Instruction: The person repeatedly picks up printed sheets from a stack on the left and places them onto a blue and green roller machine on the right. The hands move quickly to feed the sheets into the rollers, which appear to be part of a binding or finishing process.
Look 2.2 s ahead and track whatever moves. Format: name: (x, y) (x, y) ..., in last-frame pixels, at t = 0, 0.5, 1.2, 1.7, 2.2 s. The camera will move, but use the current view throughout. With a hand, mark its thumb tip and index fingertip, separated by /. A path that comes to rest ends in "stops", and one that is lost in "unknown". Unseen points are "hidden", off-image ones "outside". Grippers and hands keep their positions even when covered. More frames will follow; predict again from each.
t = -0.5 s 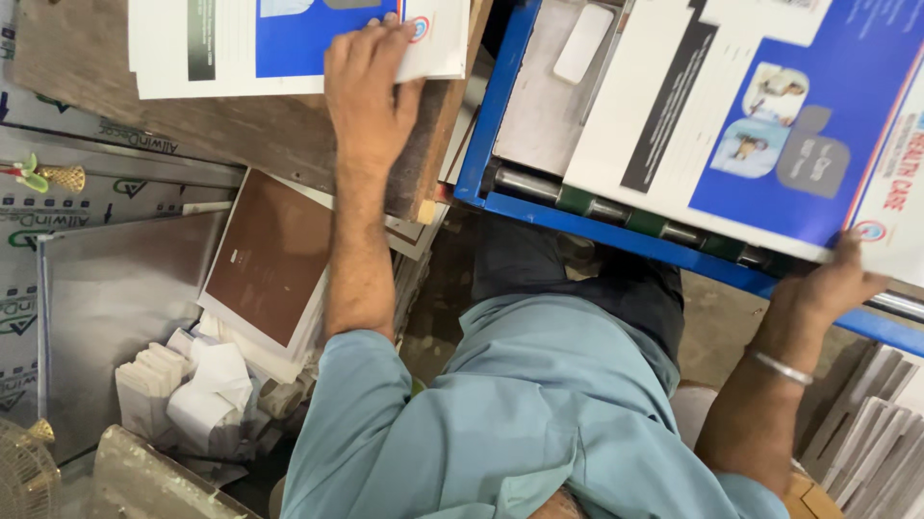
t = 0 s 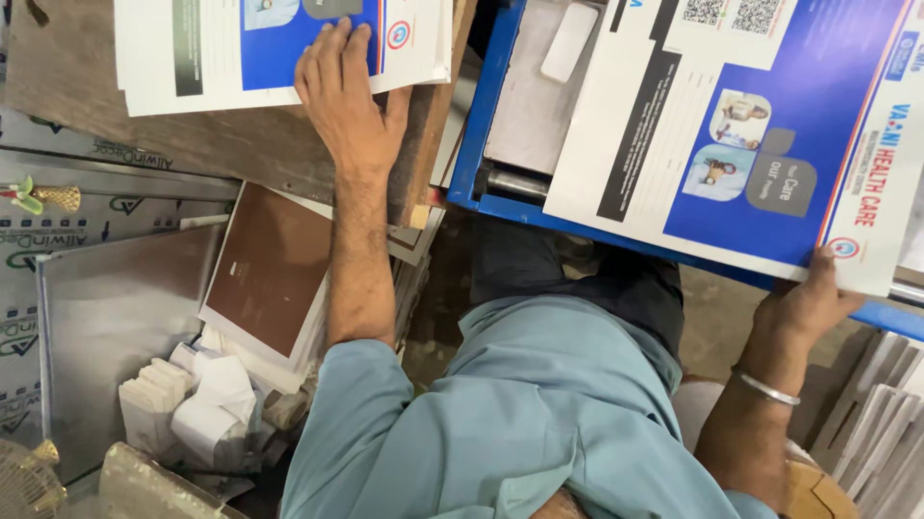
blue and white printed health care sheet: (751, 115) (760, 78) (740, 74) (740, 74) hidden
blue and white printed health care sheet: (282, 46) (282, 46) (334, 68) (645, 58) (777, 74)
left hand: (411, 69)/(363, 25) (412, 69)/(362, 26) (422, 100)/(421, 45) outside outside
right hand: (827, 248)/(849, 233) (842, 176)/(849, 158) (701, 181)/(687, 157) (764, 160)/(795, 122) (885, 191)/(910, 177)

